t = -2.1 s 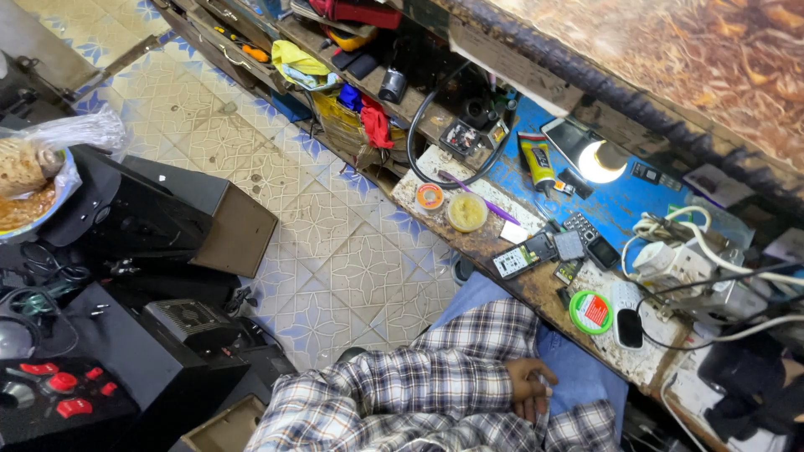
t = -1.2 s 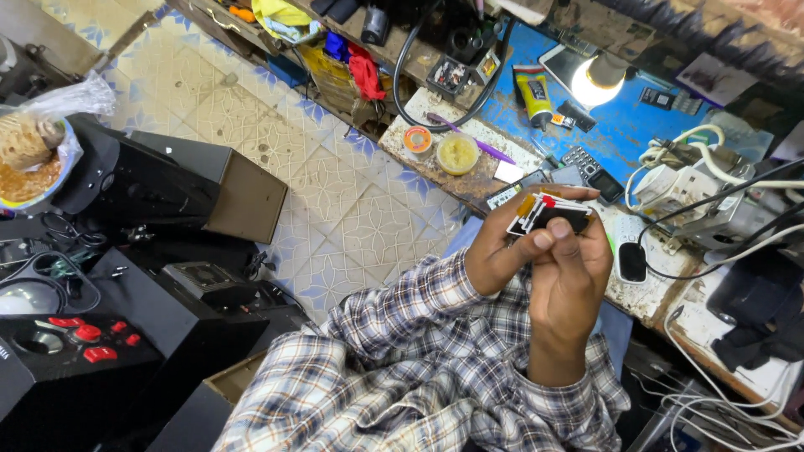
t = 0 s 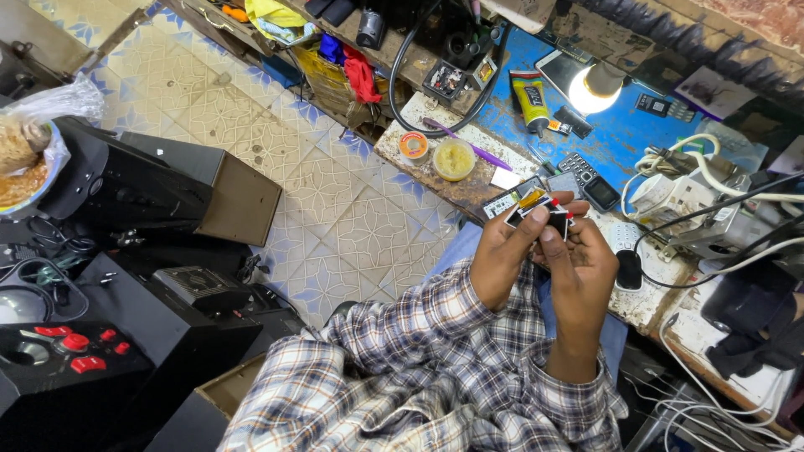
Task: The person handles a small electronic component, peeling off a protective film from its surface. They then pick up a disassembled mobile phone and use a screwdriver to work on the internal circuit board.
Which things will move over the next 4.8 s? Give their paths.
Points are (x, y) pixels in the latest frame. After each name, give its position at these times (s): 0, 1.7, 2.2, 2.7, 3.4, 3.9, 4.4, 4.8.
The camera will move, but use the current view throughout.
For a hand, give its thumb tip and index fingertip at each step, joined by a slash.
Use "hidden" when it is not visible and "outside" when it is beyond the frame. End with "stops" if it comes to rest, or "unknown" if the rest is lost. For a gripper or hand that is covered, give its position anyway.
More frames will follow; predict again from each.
small LCD screen with red tab and blue logo: (548, 220) (495, 285) (498, 284) (498, 280) (495, 275) (498, 276) (494, 276) (486, 258)
left hand: (548, 213)/(570, 198) (505, 283)/(521, 276) (507, 283)/(523, 278) (509, 278)/(523, 275) (507, 275)/(520, 271) (508, 278)/(521, 273) (507, 275)/(520, 272) (494, 260)/(503, 255)

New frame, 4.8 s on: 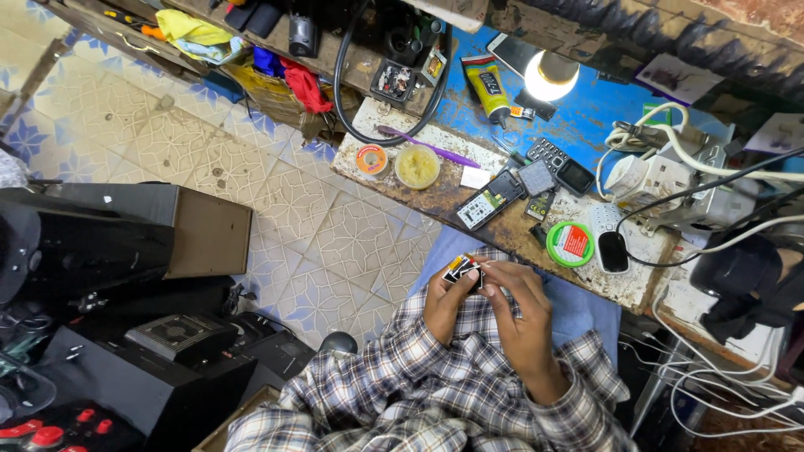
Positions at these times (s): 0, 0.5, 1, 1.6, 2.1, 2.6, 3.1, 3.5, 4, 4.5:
small LCD screen with red tab and blue logo: (466, 274) (468, 271) (476, 257) (478, 212) (487, 218) (496, 218) (520, 223) (559, 218) (506, 236) (508, 240)
small LCD screen with red tab and blue logo: hidden hidden hidden hidden hidden (471, 214) (476, 222) (485, 232) (469, 227) (469, 231)
left hand: (476, 271)/(485, 263) (484, 271)/(492, 264) (467, 240)/(485, 244) (450, 185)/(490, 172) (460, 189)/(498, 178) (457, 191)/(495, 180) (451, 191)/(504, 181) (458, 195)/(514, 192) (443, 194)/(505, 184) (444, 195)/(511, 186)
right hand: (489, 284)/(482, 264) (485, 282)/(477, 257) (463, 274)/(474, 235) (469, 234)/(492, 188) (476, 240)/(504, 204) (482, 233)/(513, 210) (532, 218)/(525, 219) (570, 224)/(577, 224) (531, 244)/(534, 247) (530, 253)/(540, 269)

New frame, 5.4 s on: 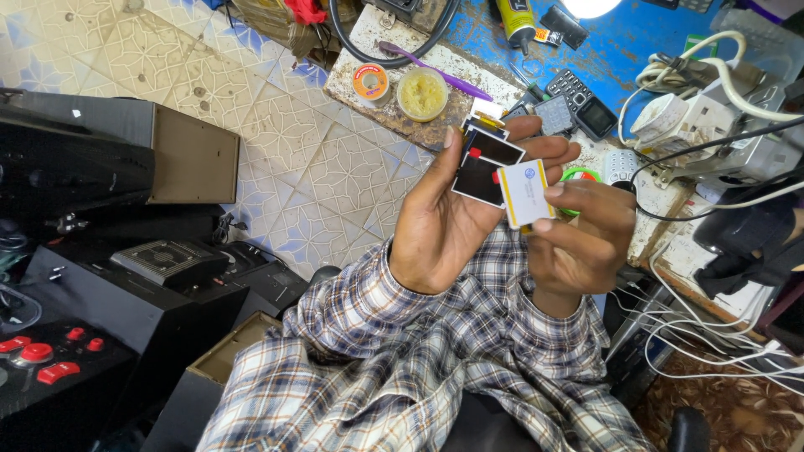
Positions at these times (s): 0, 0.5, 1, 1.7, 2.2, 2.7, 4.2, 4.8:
small LCD screen with red tab and blue logo: (525, 193) (619, 210) (559, 219) (579, 231) (584, 231) (589, 229) (561, 214) hidden
small LCD screen with red tab and blue logo: (479, 180) (486, 182) (492, 184) (602, 193) (617, 179) (619, 175) hidden hidden
small LCD screen with orange ribbon and printed white back: (495, 149) (499, 152) (501, 154) (489, 158) (492, 162) (493, 162) (520, 182) (617, 183)
small LCD screen with amber ribbon and white back: hidden hidden hidden (479, 133) (485, 133) (486, 133) (491, 156) (483, 156)
left hand: (451, 134)/(534, 124) (460, 136)/(541, 131) (468, 142)/(536, 134) (460, 137)/(527, 124) (460, 141)/(527, 125) (461, 141)/(528, 127) (466, 143)/(533, 129) (480, 152)/(529, 131)
right hand: (541, 227)/(552, 225) (642, 215)/(668, 208) (520, 227)/(546, 174) (626, 210)/(571, 179) (647, 193)/(581, 177) (649, 187)/(582, 173) (514, 206)/(538, 164) (639, 201)/(570, 191)

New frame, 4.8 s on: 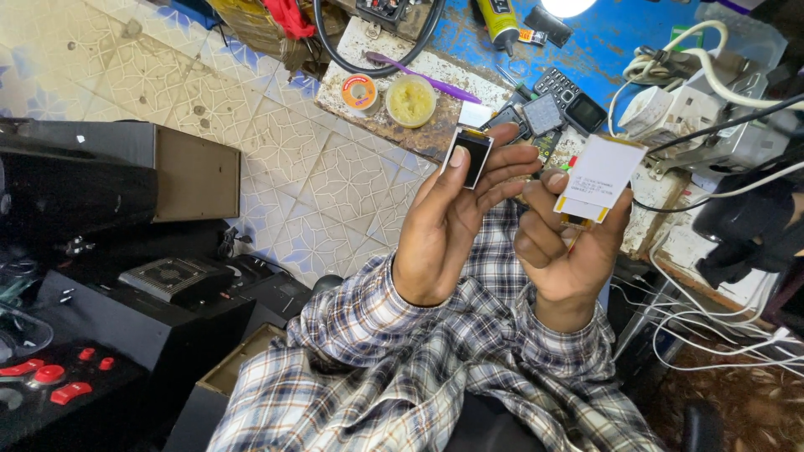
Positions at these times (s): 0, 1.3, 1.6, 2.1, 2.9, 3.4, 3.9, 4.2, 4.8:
small LCD screen with red tab and blue logo: hidden (514, 252) (513, 252) (532, 250) (535, 247) (562, 239) (605, 239) stops
small LCD screen with orange ribbon and printed white back: (602, 177) (500, 200) (504, 209) (479, 213) (484, 205) (514, 195) (568, 190) stops
small LCD screen with amber ribbon and white back: (467, 158) (416, 153) (423, 152) (441, 156) (448, 150) (453, 148) (462, 148) (458, 147) (468, 156)
left hand: (463, 154)/(512, 131) (465, 160)/(461, 124) (468, 164)/(468, 123) (467, 166)/(495, 134) (468, 157)/(502, 137) (432, 135)/(496, 126) (436, 137)/(488, 121) (430, 140)/(477, 123) (438, 154)/(492, 144)
right hand: (624, 194)/(556, 188) (533, 202)/(473, 221) (534, 220)/(472, 218) (473, 226)/(506, 191) (480, 220)/(511, 189) (504, 213)/(541, 178) (546, 213)/(595, 173) stops

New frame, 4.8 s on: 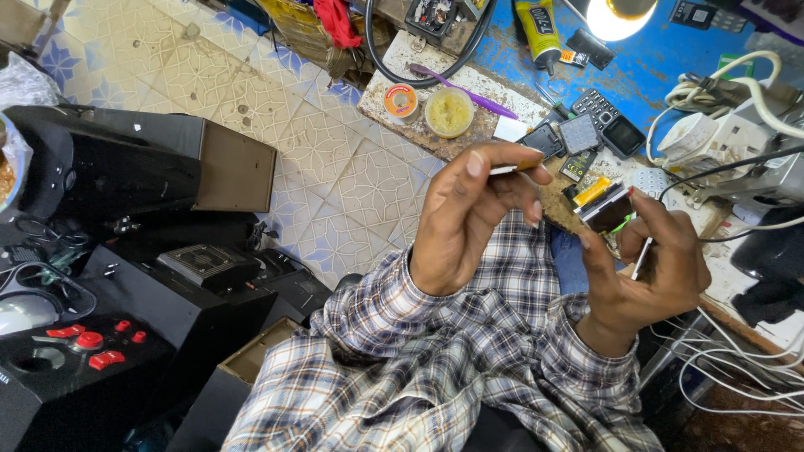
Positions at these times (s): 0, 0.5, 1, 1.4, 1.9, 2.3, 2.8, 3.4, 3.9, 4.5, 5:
small LCD screen with red tab and blue logo: (642, 259) (651, 259) (667, 258) (666, 258) (665, 270) (671, 271) (641, 255) hidden hidden hidden hidden
small LCD screen with orange ribbon and printed white back: (605, 208) (618, 208) (654, 204) (653, 201) (652, 218) (662, 219) (601, 205) (579, 225) (564, 248) stops
small LCD screen with amber ribbon and white back: (509, 167) (544, 218) (579, 228) (583, 232) (584, 239) (579, 226) (522, 197) (509, 210) (490, 225) (479, 216) (482, 224)
left hand: (481, 162)/(533, 158) (577, 245)/(537, 200) (594, 260)/(587, 205) (595, 263)/(596, 209) (590, 282)/(598, 208) (587, 268)/(589, 195) (539, 172)/(518, 194) (568, 215)/(571, 169) (542, 215)/(551, 222) (526, 198)/(526, 233) (526, 209)/(534, 227)
right hand: (585, 230)/(639, 193) (593, 226)/(648, 195) (628, 226)/(681, 201) (628, 224)/(678, 198) (626, 243)/(678, 216) (634, 248)/(688, 220) (585, 223)/(631, 190) (601, 247)/(563, 209) (595, 252)/(535, 254) (589, 240)/(526, 265) (592, 242)/(529, 264)

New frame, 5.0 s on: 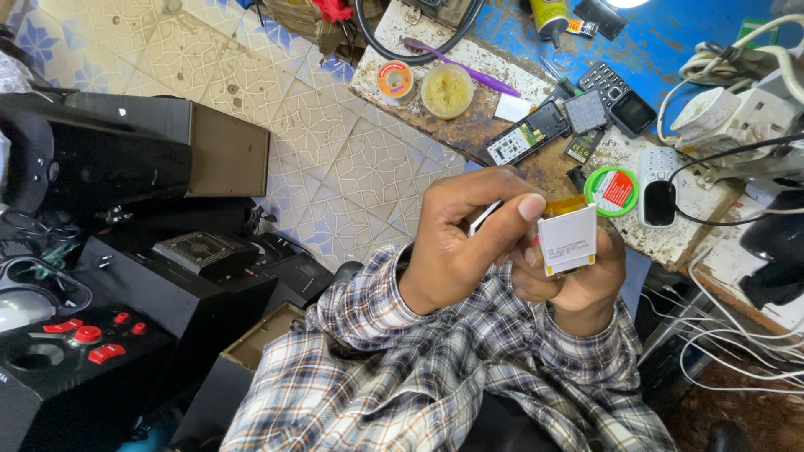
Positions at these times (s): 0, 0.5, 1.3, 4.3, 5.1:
small LCD screen with orange ribbon and printed white back: (567, 239) (565, 242) (496, 142) hidden (542, 92)
small LCD screen with amber ribbon and white back: (485, 217) (488, 223) (421, 150) hidden (473, 165)
left hand: (533, 202)/(542, 220) (535, 206)/(547, 217) (456, 117)/(477, 129) (554, 91)/(555, 102) (501, 164)/(490, 153)
right hand: (602, 232)/(534, 255) (595, 238)/(537, 246) (642, 218)/(585, 191) (657, 305)/(663, 288) (534, 137)/(510, 112)

